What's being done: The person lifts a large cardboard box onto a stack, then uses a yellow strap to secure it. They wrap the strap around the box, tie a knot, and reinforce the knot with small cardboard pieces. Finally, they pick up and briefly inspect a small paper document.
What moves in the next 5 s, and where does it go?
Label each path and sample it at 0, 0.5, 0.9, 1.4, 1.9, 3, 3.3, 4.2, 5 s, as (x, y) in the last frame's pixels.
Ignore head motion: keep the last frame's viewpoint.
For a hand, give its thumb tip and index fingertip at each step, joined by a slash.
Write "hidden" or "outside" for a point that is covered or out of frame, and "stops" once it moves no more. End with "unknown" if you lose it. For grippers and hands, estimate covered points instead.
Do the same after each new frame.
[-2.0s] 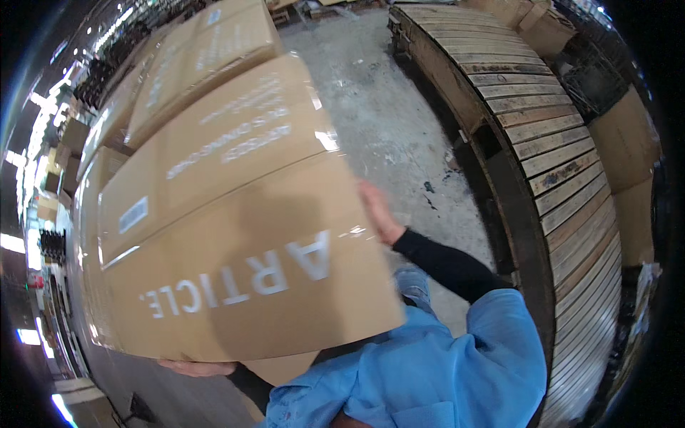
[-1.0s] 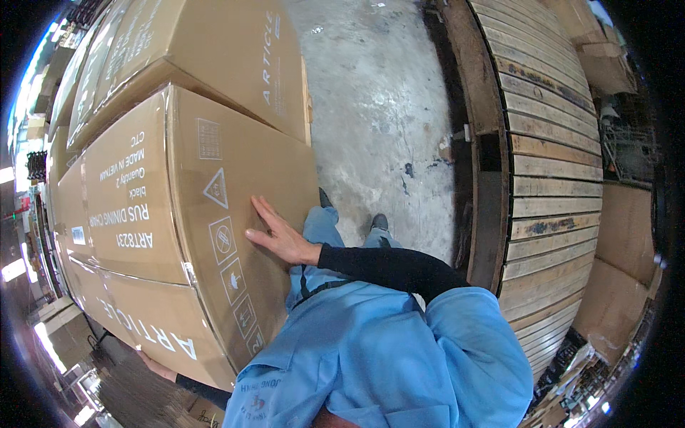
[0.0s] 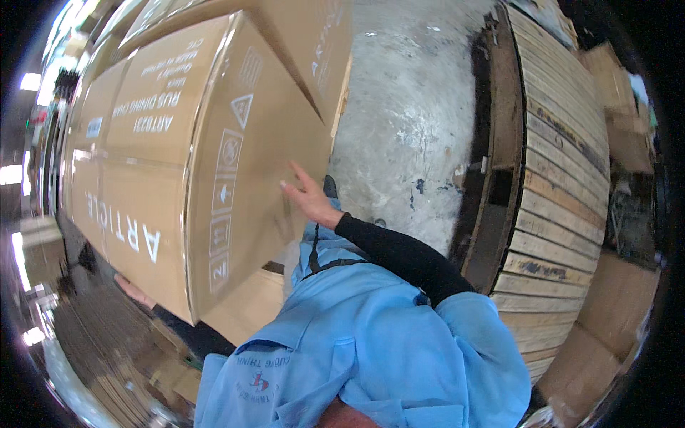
large ARTICLE cardboard box: (198, 171) (198, 132) (213, 158) stops
yellow plastic strap: hidden (203, 355) (203, 355) (203, 355) (203, 355) (203, 355) (203, 355) (191, 376) (186, 404)
left hand: (120, 272)/(123, 258) (182, 310)/(173, 280) (323, 327)/(308, 309) (306, 421)/(309, 415) (380, 407)/(385, 404) (243, 418)/(246, 417) (251, 415)/(254, 415) (215, 390)/(221, 386) (164, 413)/(165, 411)
right hand: (281, 185)/(293, 164) (405, 237)/(414, 227) (387, 208)/(387, 204) (314, 319)/(312, 309) (262, 367)/(261, 359) (224, 376)/(224, 367) (223, 369)/(222, 362) (213, 391)/(218, 390) (221, 417)/(224, 416)

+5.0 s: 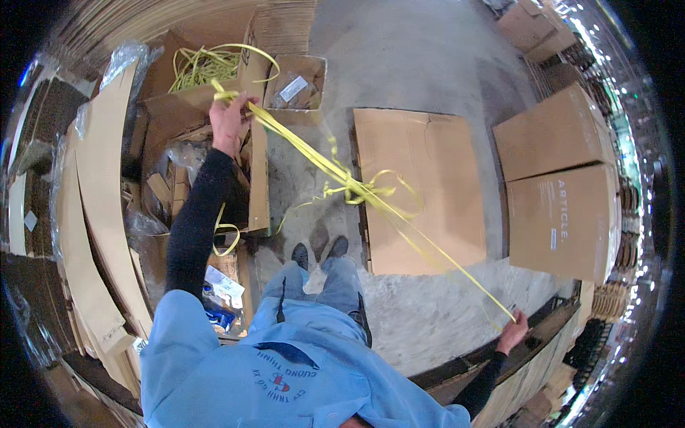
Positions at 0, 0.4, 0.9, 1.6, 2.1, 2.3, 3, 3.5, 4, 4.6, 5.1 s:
yellow plastic strap: (353, 187) (419, 253) (417, 406) (393, 360) (360, 402) (397, 389) (405, 403) (434, 411) (430, 342) (397, 378) (452, 388)
left hand: (242, 92)/(244, 95) (316, 78)/(296, 77) (393, 251)/(382, 248) (302, 145)/(304, 128) (280, 230)/(302, 192) outside/(461, 397) (201, 153)/(192, 143) outside/(446, 417) (314, 233)/(321, 227) (409, 401)/(411, 397) (468, 359)/(467, 356)
right hand: (515, 311)/(515, 312) (524, 393)/(522, 382) outside outside outside outside outside (464, 421)/(464, 416) (464, 418)/(463, 417) (410, 418)/(447, 404) outside

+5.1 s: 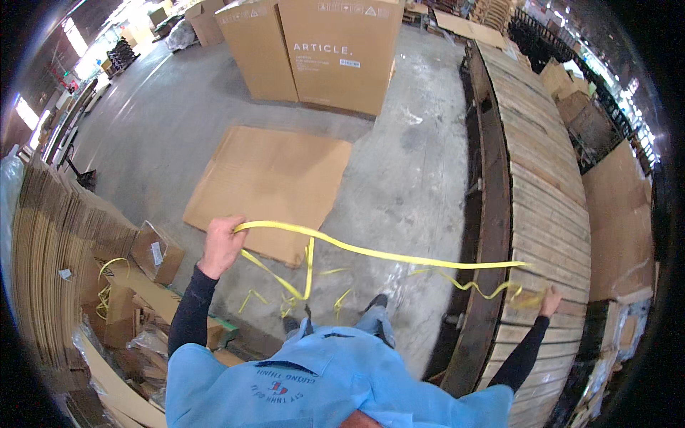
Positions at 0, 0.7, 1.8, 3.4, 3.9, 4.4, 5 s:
yellow plastic strap: (342, 246) (474, 86) (447, 87) outside outside outside (164, 9)
left hand: (244, 232)/(240, 232) (409, 54)/(408, 50) (436, 95)/(433, 95) outside outside outside (160, 10)/(159, 15)
right hand: (536, 282)/(543, 280) (578, 175)/(578, 167) (466, 79)/(463, 80) unknown

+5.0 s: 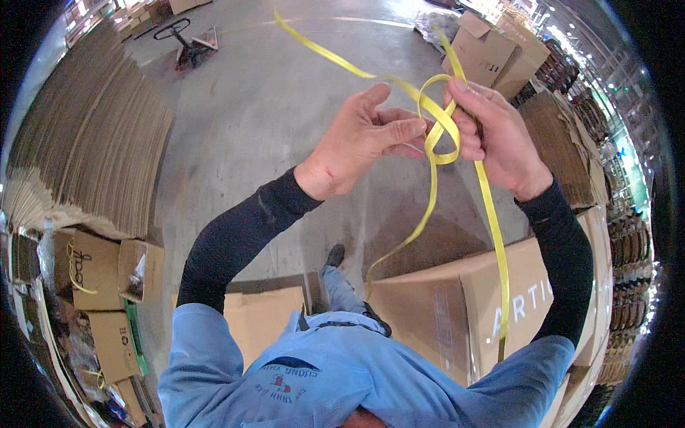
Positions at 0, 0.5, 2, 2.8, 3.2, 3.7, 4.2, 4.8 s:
yellow plastic strap: (441, 128) (410, 71) (385, 102) (398, 108) (400, 104) (356, 99) (321, 139) (344, 106)
left hand: (424, 119)/(408, 110) (376, 43)/(372, 44) (359, 103)/(356, 100) (383, 115)/(386, 111) (331, 42)/(328, 41) (274, 32)/(269, 34) (199, 85)/(202, 86) (315, 60)/(314, 39)
right hand: (455, 83)/(446, 108) (408, 79)/(413, 84) (391, 105)/(389, 109) (403, 111)/(400, 111) (443, 153)/(440, 150) (484, 217)/(482, 216) (484, 241)/(485, 240) (466, 208)/(472, 218)

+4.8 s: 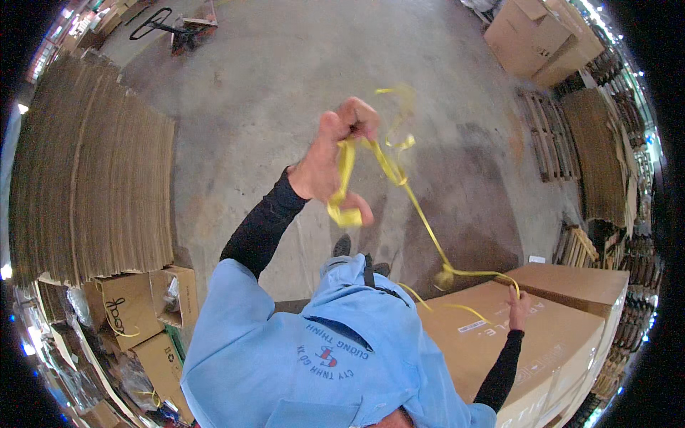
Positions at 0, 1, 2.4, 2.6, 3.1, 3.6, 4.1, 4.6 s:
yellow plastic strap: (398, 180) (422, 232) (529, 250) (544, 255) (581, 251) (623, 253) (639, 258) (628, 309)
left hand: (372, 209)/(366, 138) (393, 262)/(428, 175) (433, 177)/(444, 155) (535, 251)/(540, 244) (525, 55)/(521, 55) (585, 156)/(591, 155) (639, 224)/(636, 222) (640, 265)/(638, 263)
right hand: (510, 288)/(513, 292) (456, 225)/(456, 217) (545, 275)/(549, 267) (553, 256)/(557, 252) (587, 355)/(592, 350) (632, 283)/(630, 287) (629, 300)/(627, 303) (606, 361)/(603, 360)

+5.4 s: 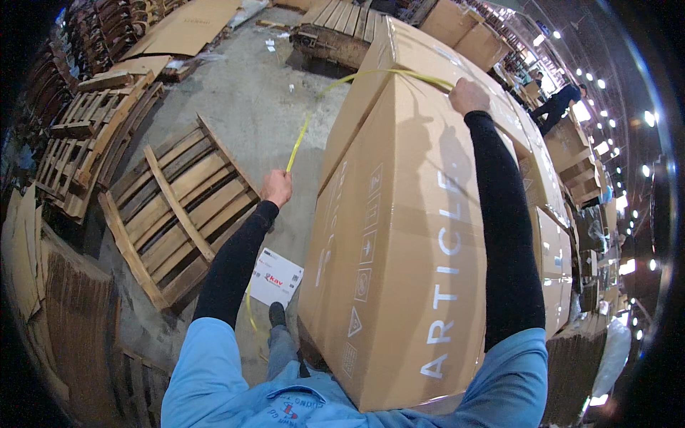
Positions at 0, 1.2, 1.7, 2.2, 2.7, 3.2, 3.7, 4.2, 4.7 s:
yellow plastic strap: (337, 86) (335, 231) (517, 364) (520, 386) (506, 388) (519, 412) (528, 341) (547, 320) (552, 310)
left hand: (289, 173)/(286, 179) (304, 345)/(302, 344) (304, 351)/(303, 356) (398, 341)/(396, 343) (472, 377)/(467, 378) (538, 410)/(526, 412) (526, 340)/(521, 340) (536, 324)/(532, 324) (542, 306)/(540, 310)
right hand: (455, 91)/(459, 91) (533, 223)/(535, 221) (583, 306)/(583, 300) (569, 335)/(567, 331) (565, 301)/(563, 295) (557, 287)/(554, 281) (563, 283)/(558, 280) (570, 273)/(564, 274) (570, 244)/(564, 245)

